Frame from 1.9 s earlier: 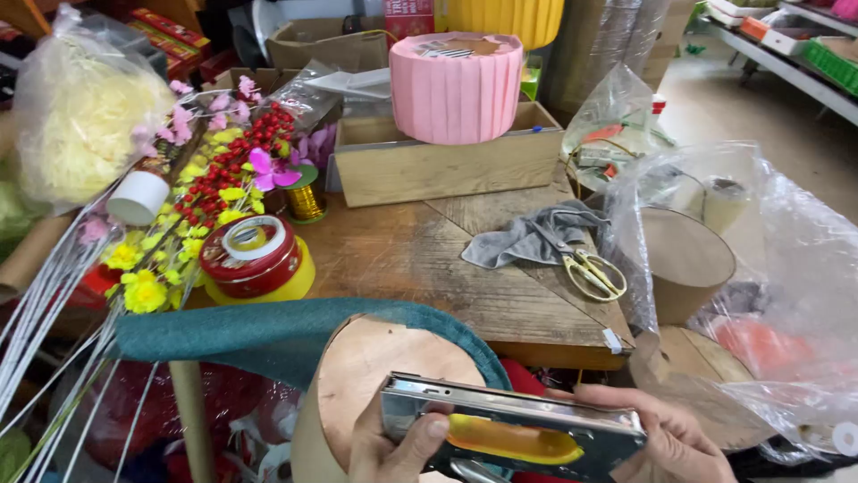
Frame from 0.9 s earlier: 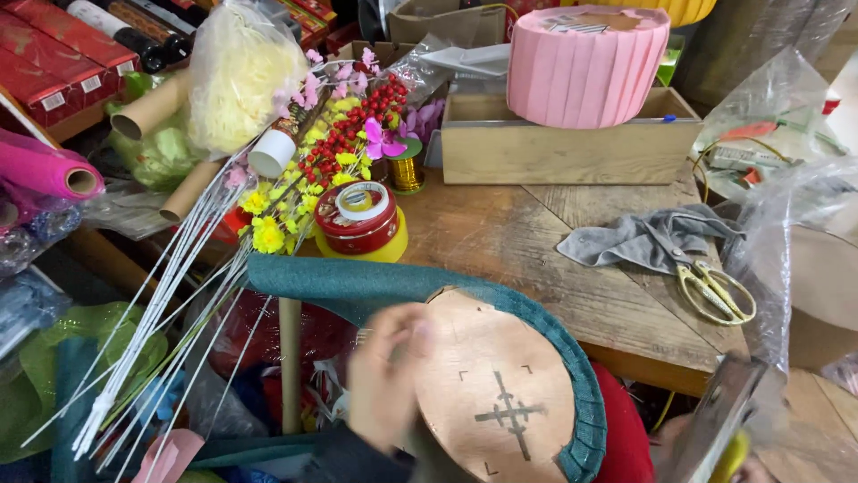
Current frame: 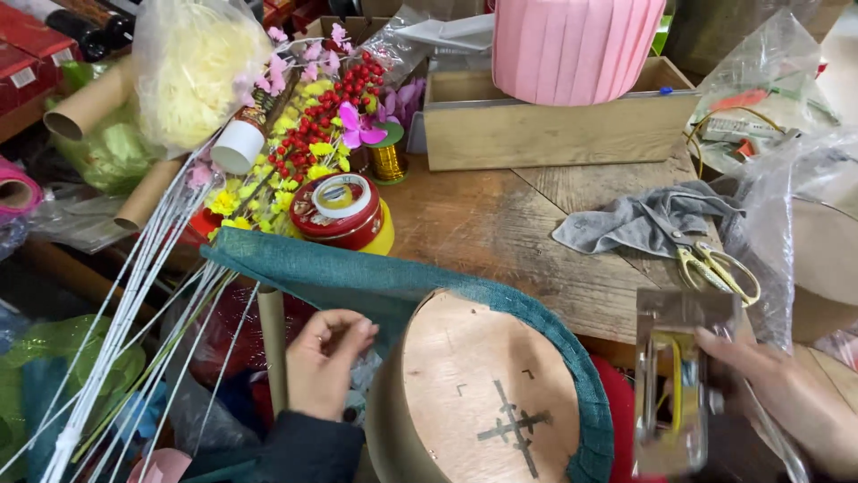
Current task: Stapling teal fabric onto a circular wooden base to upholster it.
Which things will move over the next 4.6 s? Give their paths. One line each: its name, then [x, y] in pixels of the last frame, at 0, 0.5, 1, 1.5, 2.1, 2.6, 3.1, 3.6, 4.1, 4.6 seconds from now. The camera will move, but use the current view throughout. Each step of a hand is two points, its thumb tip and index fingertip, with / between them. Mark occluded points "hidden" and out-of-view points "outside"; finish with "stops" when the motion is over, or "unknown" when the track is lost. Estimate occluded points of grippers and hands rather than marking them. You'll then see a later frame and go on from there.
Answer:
silver staple gun: [677, 382] [645, 302] [651, 302] [651, 302] [651, 302] [651, 302] [636, 295] [656, 303] stops
round wooden base: [483, 396] [483, 396] [509, 385] [551, 429] [538, 434] [525, 421] [519, 407] [551, 420] outside outside
teal burlap fabric: [375, 279] [411, 279] [397, 349] [439, 357] [441, 340] [452, 326] [474, 311] [474, 336] [434, 412] [433, 437]
left hand: [366, 327]/[364, 321] [380, 289]/[389, 243] [359, 376]/[381, 346] [401, 420]/[416, 379] [431, 382]/[409, 377] [433, 342]/[430, 295] [434, 344]/[446, 327] [444, 390]/[457, 347] [390, 334]/[400, 352] [351, 365]/[347, 327]
right hand: [719, 336]/[691, 333] [584, 296]/[613, 282] [517, 304]/[520, 309] [557, 328]/[557, 324] [520, 343]/[509, 298] [485, 354]/[460, 321] [602, 322]/[625, 289] [547, 319]/[528, 315] [564, 380]/[540, 346] [555, 383]/[529, 349]

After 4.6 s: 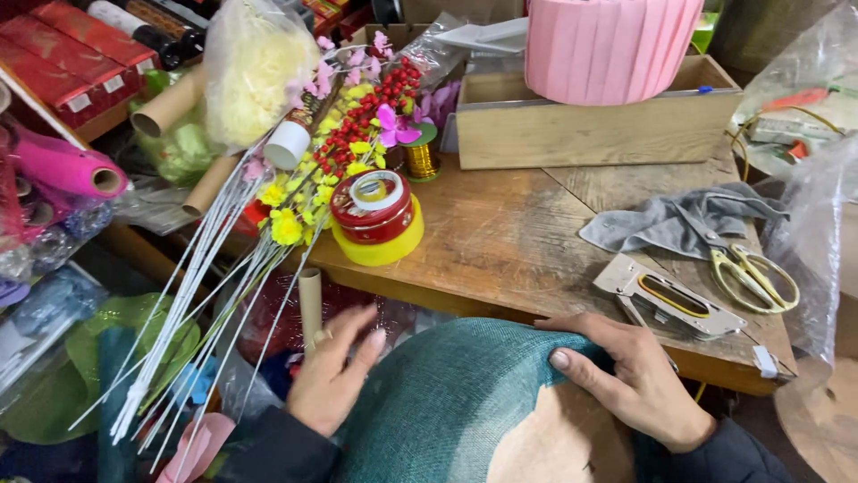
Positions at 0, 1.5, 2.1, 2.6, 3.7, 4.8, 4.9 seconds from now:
silver staple gun: [668, 299] [650, 336] [563, 383] [539, 368] [585, 388] [514, 358] [517, 356]
round wooden base: [543, 436] [533, 419] [513, 424] [507, 441] [538, 446] [518, 457] [519, 457]
teal burlap fabric: [442, 396] [526, 321] [504, 316] [489, 318] [477, 334] [431, 351] [426, 346]
left hand: [376, 336]/[375, 306] [493, 325]/[497, 305] [490, 326]/[500, 306] [477, 314]/[470, 298] [470, 400]/[465, 335] [444, 407]/[444, 353] [448, 407]/[446, 354]
right hand: [558, 358]/[537, 328] [686, 373]/[648, 301] [567, 372]/[529, 319] [517, 354]/[503, 334] [593, 373]/[555, 358] [483, 350]/[529, 364] [489, 350]/[482, 330]

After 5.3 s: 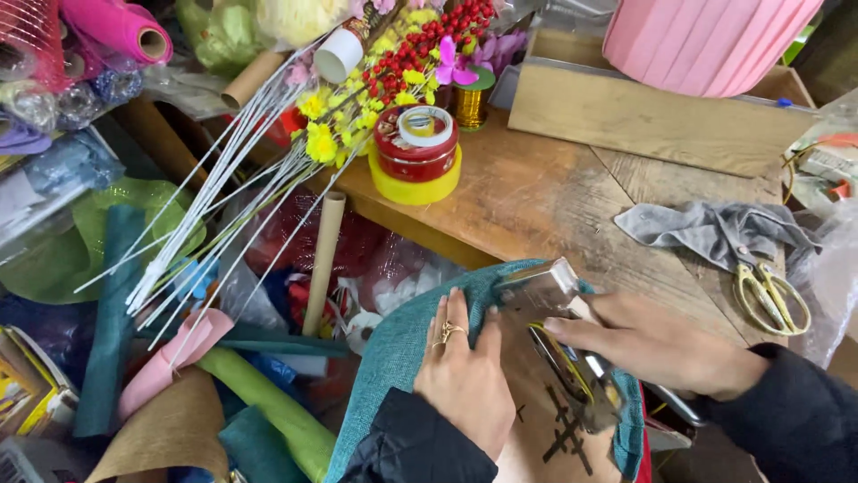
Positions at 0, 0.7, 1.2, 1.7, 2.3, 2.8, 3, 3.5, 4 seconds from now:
silver staple gun: [566, 342] [523, 322] [555, 341] [501, 331] [529, 353] [491, 339] [535, 340] [689, 363] [634, 368]
round wooden base: [543, 409] [520, 416] [538, 427] [520, 432] [539, 441] [532, 431] [532, 436] [508, 378] [501, 380]
teal burlap fabric: [402, 342] [374, 363] [383, 373] [362, 394] [362, 409] [361, 410] [364, 398] [505, 259] [419, 294]
left hand: [487, 360]/[492, 311] [442, 347]/[442, 317] [467, 388]/[478, 362] [445, 385]/[453, 357] [473, 427]/[476, 377] [457, 431]/[481, 401] [465, 447]/[455, 372] [452, 280]/[467, 234] [392, 383]/[398, 295]
right hand: [545, 326]/[604, 342] [492, 312]/[546, 326] [547, 341]/[623, 336] [475, 341]/[492, 342] [530, 389]/[602, 368] [474, 369]/[539, 356] [529, 365]/[574, 368] [703, 332]/[681, 342] [641, 342]/[613, 366]

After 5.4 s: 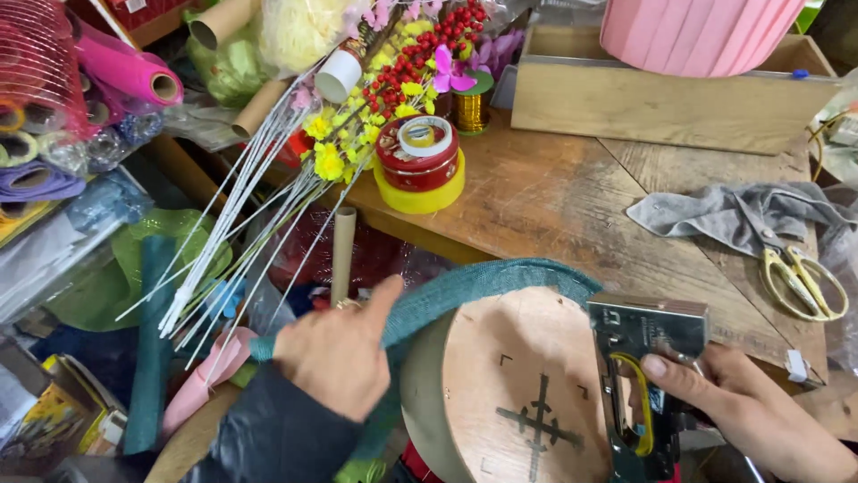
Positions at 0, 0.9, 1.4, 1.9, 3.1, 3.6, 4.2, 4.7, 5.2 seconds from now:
silver staple gun: [643, 382] [636, 356] [621, 375] [616, 335] [559, 333] [537, 320] [522, 330] [525, 337] [501, 336]
round wooden base: [516, 389] [507, 376] [525, 380] [530, 380] [521, 393] [514, 393] [510, 403] [516, 408] [511, 413]
teal burlap fabric: [442, 295] [449, 288] [479, 295] [472, 298] [442, 307] [416, 315] [399, 340] [392, 360] [384, 372]
left hand: [364, 344]/[397, 281] [432, 394]/[432, 306] [442, 349]/[450, 305] [452, 348]/[454, 312] [456, 340]/[455, 325] [458, 348]/[437, 332] [440, 367]/[439, 338] [450, 380]/[445, 348] [452, 372]/[446, 361]
right hand: [646, 359]/[633, 381] [647, 321]/[617, 327] [616, 346]/[594, 339] [642, 311]/[621, 308] [546, 301]/[559, 329] [502, 300]/[507, 308] [492, 307]/[534, 319] [520, 344]/[586, 331] [465, 326]/[495, 340]

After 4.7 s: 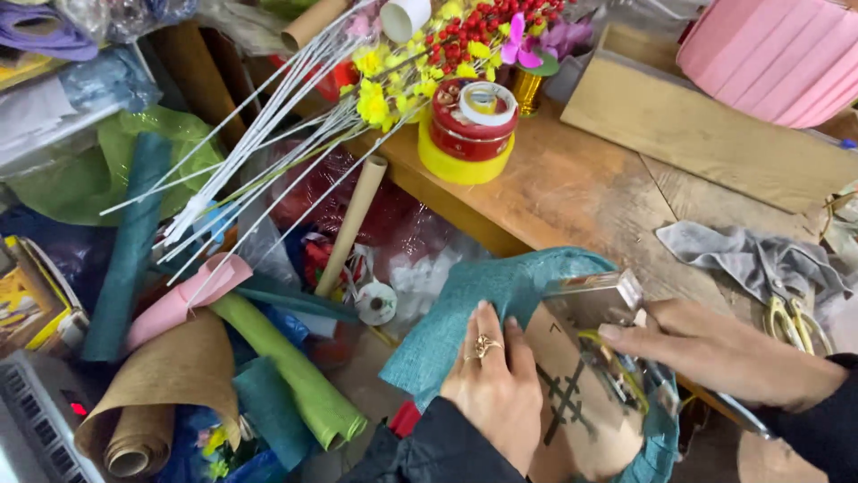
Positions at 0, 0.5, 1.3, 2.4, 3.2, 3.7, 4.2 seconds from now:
silver staple gun: [603, 329] [577, 323] [603, 348] [681, 365] [670, 390] [644, 347] [612, 329]
round wooden base: [570, 396] [565, 399] [577, 409] [517, 344] [592, 366] [604, 376] [596, 375]
teal burlap fabric: [449, 322] [441, 333] [470, 318] [517, 240] [572, 285] [564, 287] [535, 281]
left hand: [511, 355]/[509, 322] [515, 347]/[511, 335] [529, 409]/[522, 356] [458, 267]/[467, 222] [524, 312]/[553, 292] [530, 321]/[557, 312] [528, 327]/[548, 321]
right hand: [597, 335]/[674, 337] [540, 305]/[567, 325] [608, 363]/[673, 386] [705, 344]/[667, 327] [688, 368]/[652, 361] [629, 315]/[636, 345] [576, 307]/[642, 322]

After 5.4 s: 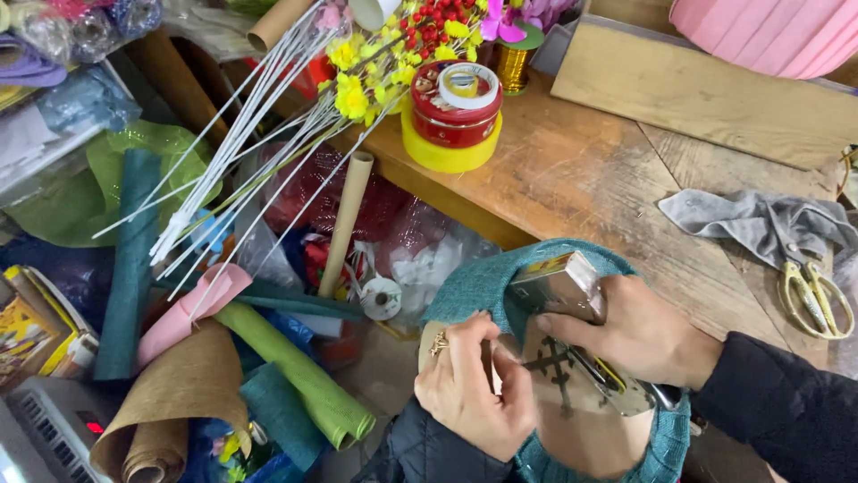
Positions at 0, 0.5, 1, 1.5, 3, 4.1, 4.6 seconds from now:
silver staple gun: [570, 315] [587, 347] [568, 335] [638, 352] [755, 420] [759, 269] [829, 364]
round wooden base: [570, 396] [579, 405] [567, 412] [606, 403] [597, 379] [717, 311] [657, 317]
teal burlap fabric: [480, 288] [485, 301] [475, 297] [524, 290] [554, 283] [593, 257] [561, 249]
left hand: [498, 350]/[494, 327] [517, 385]/[499, 352] [502, 373]/[487, 345] [562, 376]/[525, 317] [481, 326]/[484, 298] [759, 394]/[715, 363] [550, 246]/[563, 209]
right hand: [539, 321]/[601, 324] [584, 382]/[628, 379] [550, 365]/[543, 326] [625, 340]/[718, 355] [723, 441]/outside [755, 295]/[769, 288] [818, 360]/[829, 352]

